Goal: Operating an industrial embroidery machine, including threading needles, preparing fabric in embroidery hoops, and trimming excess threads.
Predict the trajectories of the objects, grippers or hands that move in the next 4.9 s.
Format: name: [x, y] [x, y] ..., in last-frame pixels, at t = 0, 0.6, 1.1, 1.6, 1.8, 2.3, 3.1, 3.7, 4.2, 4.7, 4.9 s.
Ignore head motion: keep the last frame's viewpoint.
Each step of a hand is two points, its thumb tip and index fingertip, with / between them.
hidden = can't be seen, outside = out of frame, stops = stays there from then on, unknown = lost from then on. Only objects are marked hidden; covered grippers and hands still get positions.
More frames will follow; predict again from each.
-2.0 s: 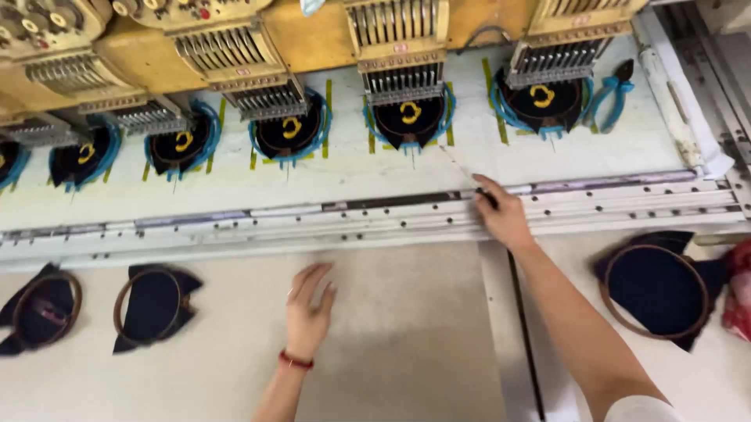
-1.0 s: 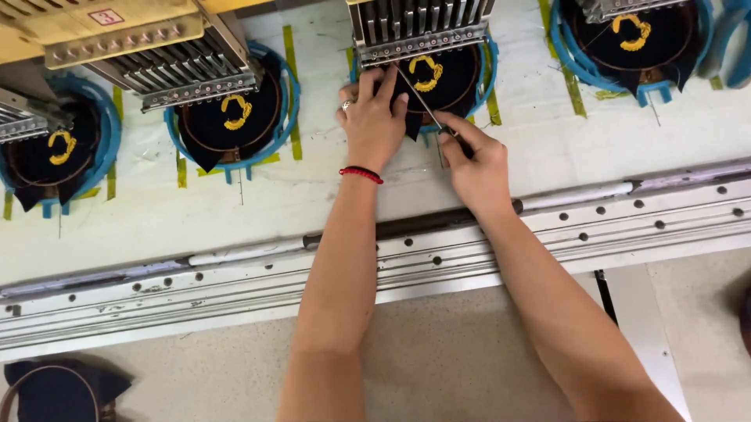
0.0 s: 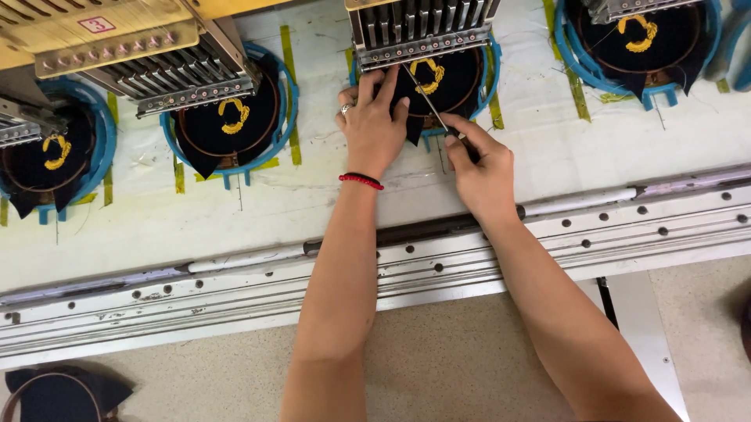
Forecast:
black-handled screwdriver: [448, 130] [426, 97] [423, 100] [420, 100] [420, 102] [441, 126] [433, 132] [434, 132] [437, 127] stops
left hand: [405, 103]/[396, 67] [398, 72]/[389, 73] [389, 76]/[385, 75] [388, 78]/[384, 80] [386, 77]/[382, 80] [385, 80]/[381, 75] [385, 74]/[383, 80] [384, 76]/[384, 77] [377, 74]/[378, 79] [379, 72]/[378, 74] [365, 83]/[368, 86]
right hand: [453, 141]/[441, 119] [448, 135]/[433, 106] [448, 140]/[429, 112] [440, 136]/[426, 108] [440, 137]/[426, 111] [448, 120]/[426, 106] [433, 119]/[433, 121] [433, 119]/[434, 123] [437, 117]/[435, 112] [440, 121]/[439, 116] [442, 123]/[441, 117]

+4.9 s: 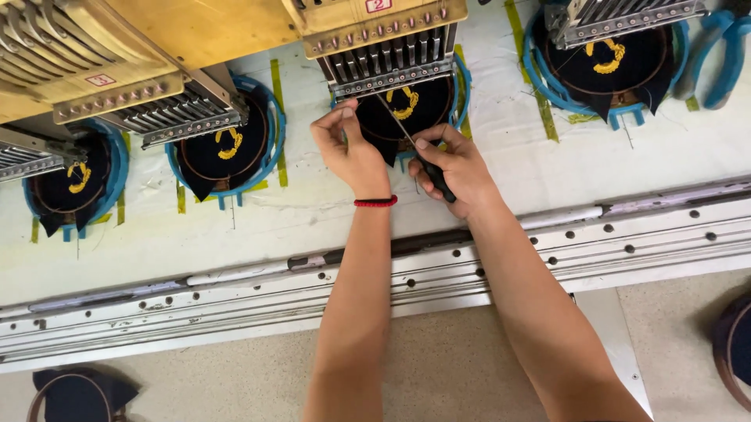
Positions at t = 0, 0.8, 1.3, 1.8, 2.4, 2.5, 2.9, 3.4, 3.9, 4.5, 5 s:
black-handled screwdriver: [418, 150] [413, 146] [416, 148] [415, 148] [416, 149] [415, 149] [410, 141] outside outside outside [470, 231]
thin metal machine needle: [351, 110] [397, 191] [390, 206] [389, 210] [391, 214] [392, 213] hidden hidden hidden hidden hidden
left hand: [345, 110]/[347, 113] [402, 200]/[400, 170] [392, 214]/[402, 182] [389, 216]/[402, 186] [392, 222]/[406, 192] [393, 224]/[407, 194] [438, 242]/[451, 217] outside outside outside outside
right hand: [418, 145]/[418, 138] [417, 142]/[415, 135] [413, 141]/[413, 134] [411, 139]/[411, 133] [411, 142]/[412, 135] [411, 141]/[412, 136] [410, 137]/[412, 134] outside outside outside [460, 237]/[455, 218]

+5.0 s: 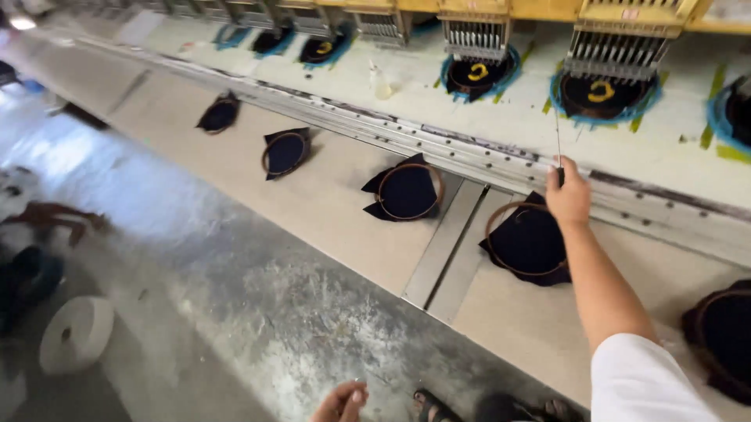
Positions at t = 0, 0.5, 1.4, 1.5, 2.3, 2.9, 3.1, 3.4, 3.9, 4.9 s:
black-handled screwdriver: [560, 166] [547, 126] [461, 81] [455, 78] [439, 62] [440, 62] [440, 61] [443, 61] [468, 75] [471, 71]
left hand: [357, 386]/[363, 384] [386, 154]/[393, 153] [487, 82]/[489, 82] [487, 83]/[488, 83] [487, 88]/[489, 86] [487, 90]/[488, 86] [487, 90]/[488, 87] [487, 89]/[487, 85] [485, 81]/[488, 79] [484, 72]/[486, 73]
right hand: [550, 165]/[555, 154] [567, 164]/[576, 146] [489, 129]/[500, 114] [482, 122]/[492, 109] [475, 98]/[487, 88] [477, 98]/[487, 87] [476, 97]/[487, 87] [484, 86]/[488, 87] [505, 112]/[509, 102] [493, 80]/[498, 62]

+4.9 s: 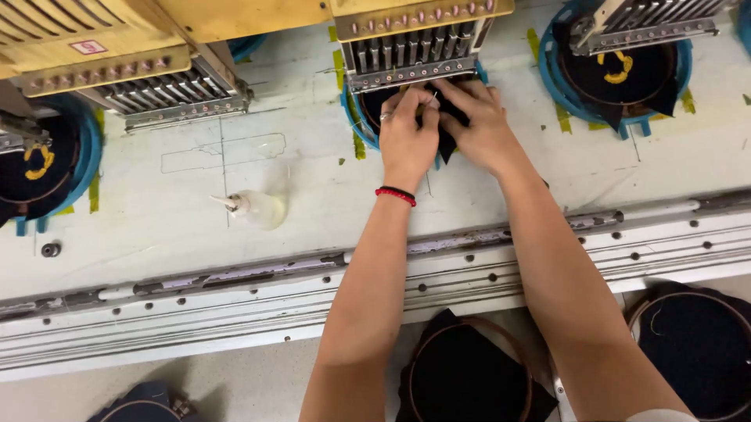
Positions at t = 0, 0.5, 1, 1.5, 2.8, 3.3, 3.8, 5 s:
thin metal machine needle: [433, 97] [434, 99] [452, 107] [457, 109] [440, 87] [431, 89] hidden hidden
left hand: [428, 110]/[433, 109] [429, 108]/[435, 108] [444, 115]/[454, 113] [451, 109]/[460, 107] [416, 117]/[420, 85] [418, 117]/[423, 83] [419, 119]/[423, 79] [419, 113]/[428, 79]
right hand: [446, 115]/[437, 82] [447, 106]/[447, 102] [664, 208]/[684, 189] [668, 229]/[667, 215] [447, 84]/[451, 89] [437, 88]/[442, 91] [444, 115]/[439, 113] [446, 117]/[441, 120]

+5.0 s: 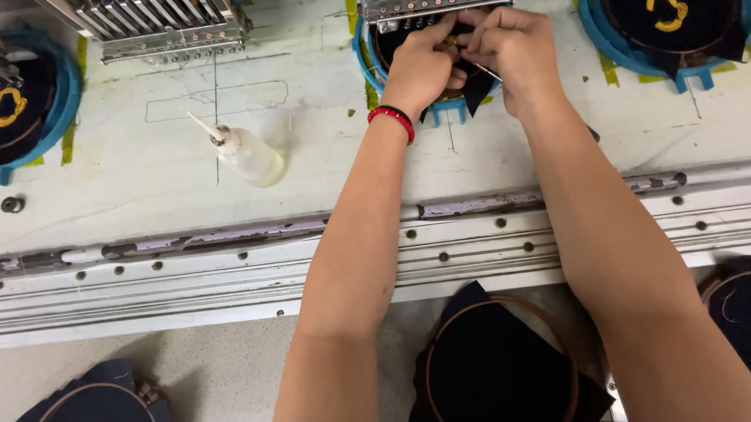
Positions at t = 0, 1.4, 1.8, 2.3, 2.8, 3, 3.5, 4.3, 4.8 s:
left hand: [445, 51]/[455, 15] [447, 58]/[451, 14] [446, 56]/[449, 15] [444, 60]/[451, 14] [447, 54]/[448, 16] [447, 59]/[448, 16] [446, 51]/[449, 16] [446, 59]/[451, 16] [439, 66]/[451, 14]
right hand: [477, 50]/[473, 50] [478, 40]/[464, 11] [481, 44]/[463, 12] [480, 46]/[462, 12] stops

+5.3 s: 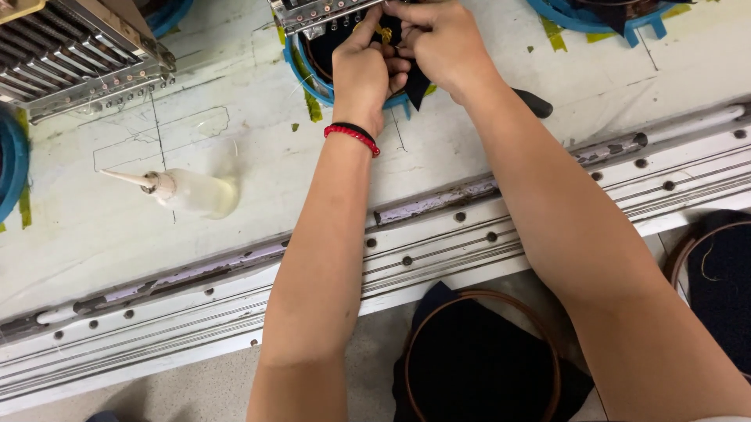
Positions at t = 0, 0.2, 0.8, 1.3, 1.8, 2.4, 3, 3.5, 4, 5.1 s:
black-handled screwdriver: [524, 100] [524, 100] [524, 100] [524, 100] [524, 100] [524, 100] hidden hidden hidden [423, 85]
left hand: [375, 66]/[378, 4] [376, 66]/[378, 5] [376, 63]/[377, 5] [379, 66]/[378, 5] [381, 62]/[377, 5] [378, 47]/[379, 2] [385, 40]/[379, 0] [387, 36]/outside [389, 34]/[380, 2] [395, 28]/outside
right hand: [411, 34]/[383, 7] [411, 33]/[384, 5] [411, 37]/[382, 6] [414, 40]/[378, 8] [412, 35]/[379, 19] [405, 35]/[383, 11] [409, 34]/[384, 5] [410, 33]/[388, 4] [408, 33]/[390, 1] [459, 89]/[470, 79]

